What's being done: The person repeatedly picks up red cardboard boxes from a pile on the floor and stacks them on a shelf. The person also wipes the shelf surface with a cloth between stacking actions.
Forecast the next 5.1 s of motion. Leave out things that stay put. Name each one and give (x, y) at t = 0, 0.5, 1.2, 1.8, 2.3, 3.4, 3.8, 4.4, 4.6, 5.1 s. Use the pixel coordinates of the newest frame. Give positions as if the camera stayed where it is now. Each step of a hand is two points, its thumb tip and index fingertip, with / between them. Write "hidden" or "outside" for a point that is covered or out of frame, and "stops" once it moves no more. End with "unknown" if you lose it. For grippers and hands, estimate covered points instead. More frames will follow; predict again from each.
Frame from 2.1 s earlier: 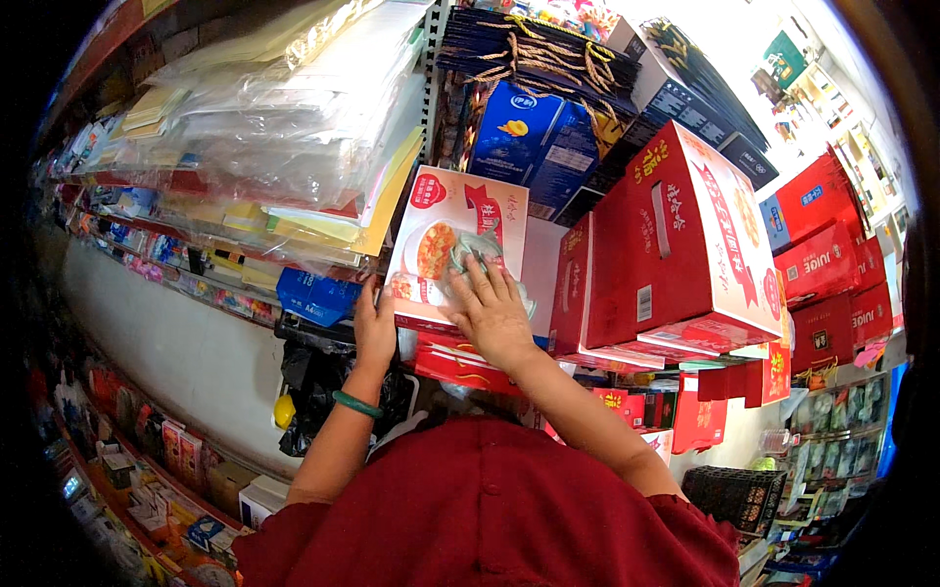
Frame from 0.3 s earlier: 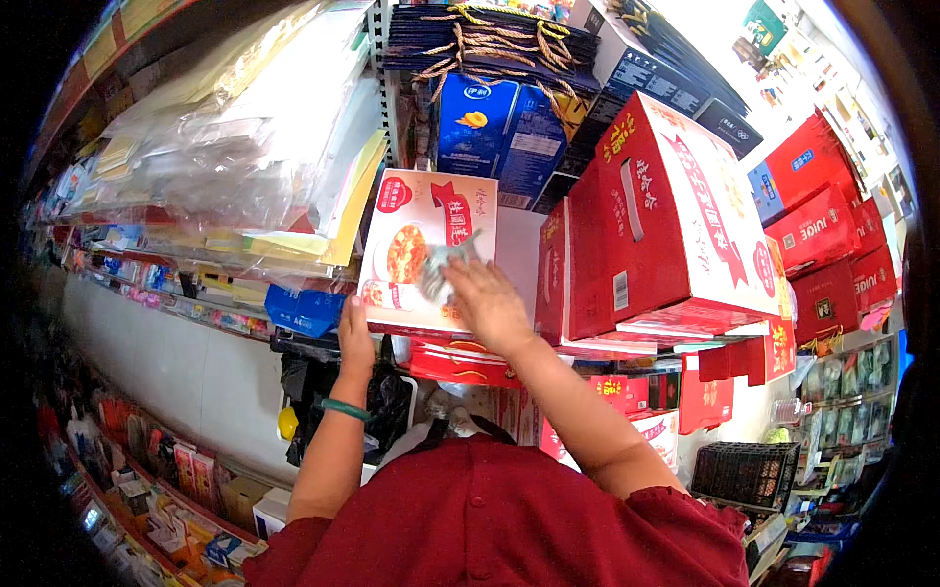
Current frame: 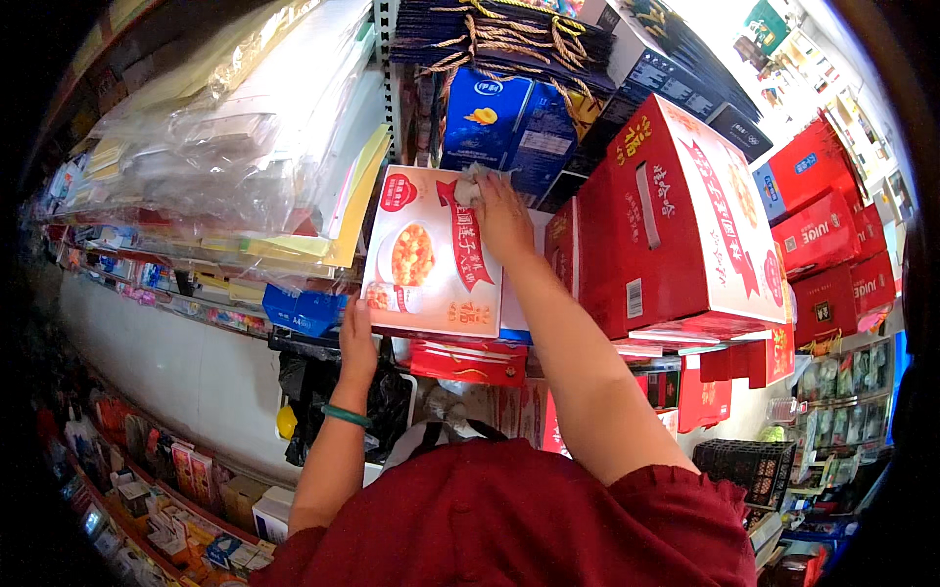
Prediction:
red and peach porridge carton: (433, 252) (433, 252) (438, 253) (438, 273) (431, 316) (573, 319) (777, 223) (784, 204) (778, 199) (768, 208)
grey-green cleaning cloth: (470, 191) (466, 247) (505, 276) (514, 273) (509, 336) (675, 334) (865, 264) (852, 252) (848, 249) (842, 244)
left hand: (358, 302)/(363, 293) (356, 298)/(363, 288) (358, 289)/(379, 285) (366, 273)/(395, 273) (361, 303)/(392, 306) unknown
right hand: (476, 205)/(479, 176) (472, 275)/(467, 244) (510, 297)/(512, 279) (523, 279)/(518, 273) (515, 346)/(509, 338) (663, 383)/(660, 315) (884, 314)/(821, 241) (833, 227)/(803, 207) (837, 220)/(806, 195) (847, 254)/(818, 230)

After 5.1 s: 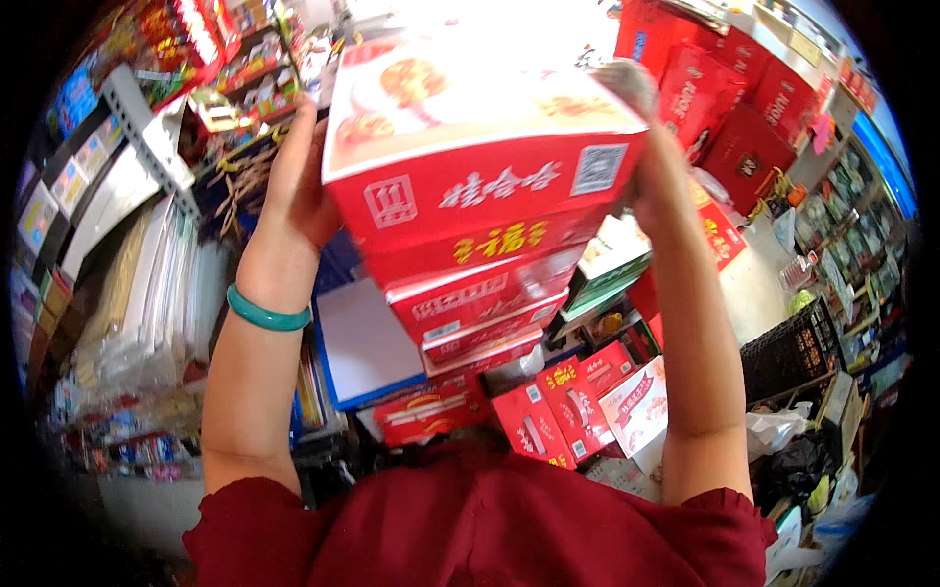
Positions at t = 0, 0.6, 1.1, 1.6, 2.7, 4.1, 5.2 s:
red and peach porridge carton: (473, 147) (498, 147) stops
grey-green cleaning cloth: (626, 88) (412, 409) (342, 384) (337, 348) (368, 303) (362, 365) (365, 391)
left hand: (296, 101)/(365, 104) (394, 419)/(413, 404) (331, 380)/(311, 366) (352, 360)/(340, 338) (384, 301)/(374, 285) (377, 377)/(371, 359) (374, 405)/(374, 390)
right hand: (632, 92)/(593, 103) (418, 421)/(418, 395) (450, 408)/(448, 393) (510, 408)/(507, 404) (521, 448)/(519, 443) (509, 454)/(507, 449) (516, 440)/(514, 435)

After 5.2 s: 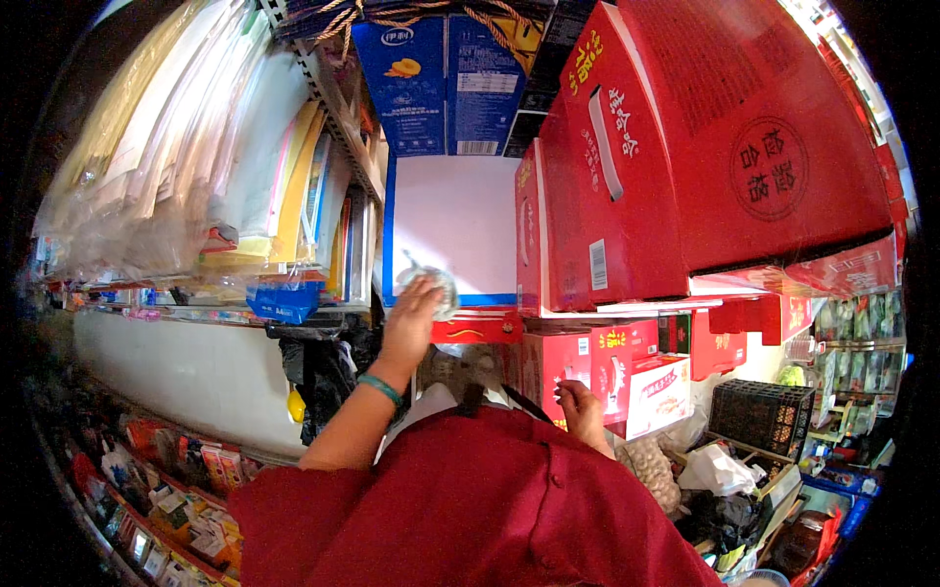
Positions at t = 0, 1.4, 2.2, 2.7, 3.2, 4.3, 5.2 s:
grey-green cleaning cloth: (427, 288) (393, 239) (392, 317) (399, 240) (419, 251) (454, 179) (457, 251)
left hand: (432, 307)/(439, 290) (397, 223)/(383, 223) (386, 290)/(390, 290) (409, 259)/(388, 234) (422, 270)/(428, 252) (470, 185)/(470, 167) (448, 271)/(459, 255)
right hand: (562, 394)/(561, 387) (561, 413)/(560, 408) (567, 448)/(565, 442) (562, 433)/(561, 428) (561, 434)/(559, 429) (559, 455)/(558, 452) (550, 455)/(550, 450)

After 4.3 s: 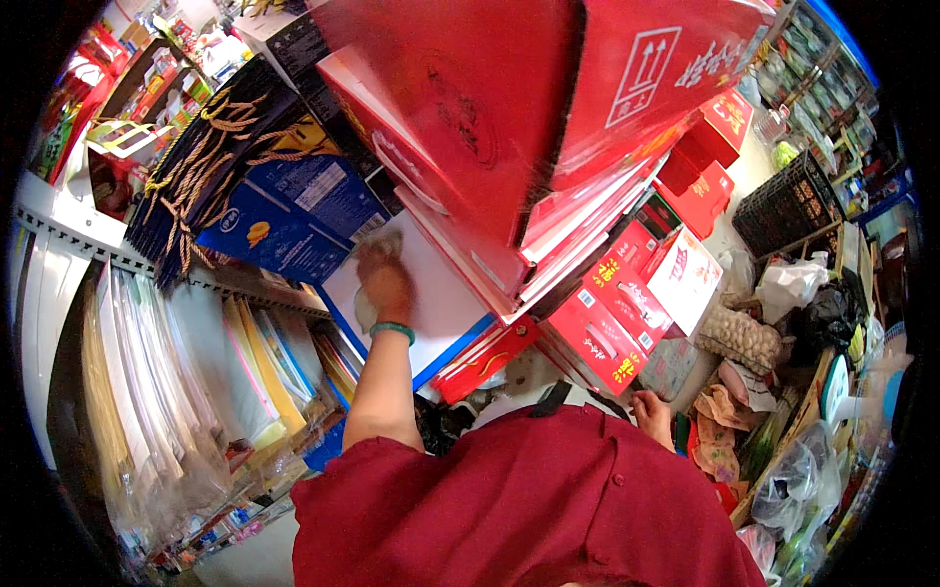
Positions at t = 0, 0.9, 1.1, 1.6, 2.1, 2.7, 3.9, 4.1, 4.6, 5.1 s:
grey-green cleaning cloth: (378, 261) (421, 316) (385, 319) (476, 343) (432, 395) (440, 363) (417, 318) (409, 278) (363, 274) (415, 331)
left hand: (392, 256)/(381, 242) (428, 335)/(426, 316) (400, 336)/(390, 318) (483, 356)/(490, 339) (428, 405)/(429, 391) (442, 371)/(428, 363) (374, 358)/(371, 358) (377, 359)/(376, 361) (375, 361)/(376, 359) (369, 361)/(372, 360)
right hand: (635, 400)/(633, 398) (629, 405)/(626, 401) (632, 410)/(630, 408) (629, 413)/(626, 412) (632, 425)/(628, 423) (647, 425)/(642, 425) (419, 355)/(399, 333) (409, 300)/(390, 279) (362, 289)/(344, 275) (430, 359)/(405, 349)

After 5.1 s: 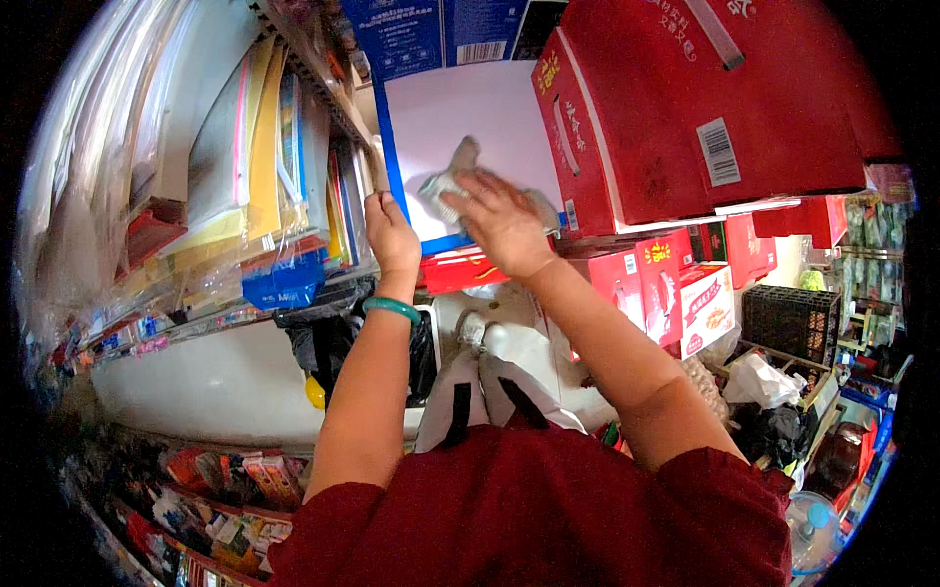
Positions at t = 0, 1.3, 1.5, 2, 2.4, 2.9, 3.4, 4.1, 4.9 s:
grey-green cleaning cloth: (467, 188) (497, 132) (497, 124) (451, 207) (515, 194) (441, 227) (475, 220) (494, 221) (630, 211)
left hand: (386, 196)/(388, 198) (382, 197)/(384, 200) (385, 195)/(386, 196) (377, 171)/(385, 171) (367, 162)/(358, 168) (369, 164)/(389, 172) (372, 170)/(385, 174) (353, 164)/(364, 168) (345, 172)/(348, 174)
right hand: (465, 228)/(444, 201) (459, 141)/(461, 107) (448, 124)/(451, 94) (406, 214)/(409, 186) (484, 198)/(489, 173) (403, 247)/(407, 219) (459, 252)/(460, 228) (482, 258)/(484, 237) (612, 209)/(635, 204)

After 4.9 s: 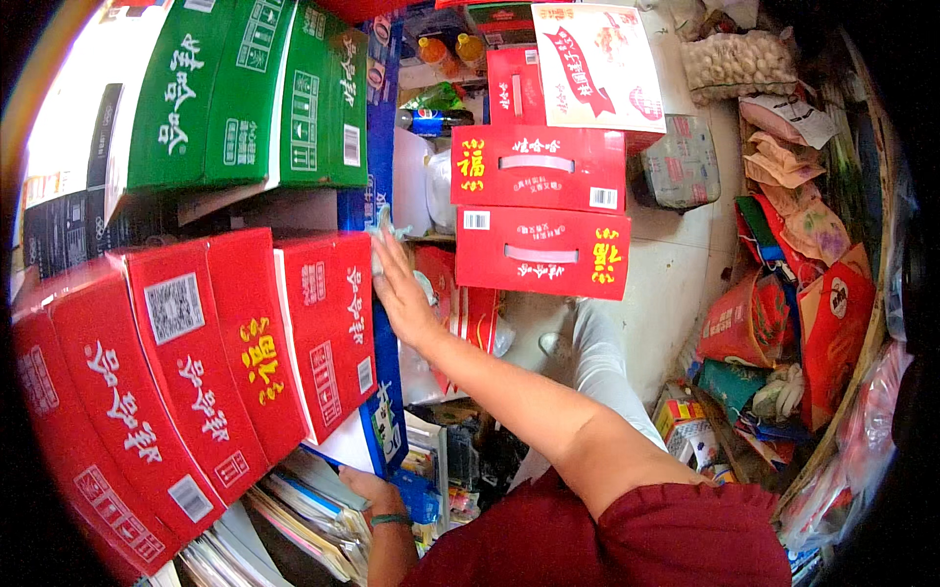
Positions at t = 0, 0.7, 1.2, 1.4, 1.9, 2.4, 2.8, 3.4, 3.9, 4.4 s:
grey-green cleaning cloth: (385, 242) (385, 73) (383, 139) (390, 240) (394, 402) (400, 379) (414, 445) (392, 453) (329, 389) (299, 372)
left hand: (339, 463)/(348, 450) (346, 476)/(345, 472) (350, 475)/(349, 468) (343, 463)/(354, 449) (342, 454)/(351, 441) (344, 451)/(353, 441) (346, 451)/(351, 443) (350, 446)/(360, 440) (359, 439)/(367, 434) (367, 440)/(372, 437)
right hand: (376, 277)/(375, 235) (377, 110)/(381, 75) (377, 173)/(381, 132) (380, 280)/(383, 236) (391, 431)/(395, 391) (407, 398)/(402, 370) (415, 441)/(409, 420) (401, 466)/(396, 445) (354, 403)/(328, 400) (293, 390)/(275, 379)

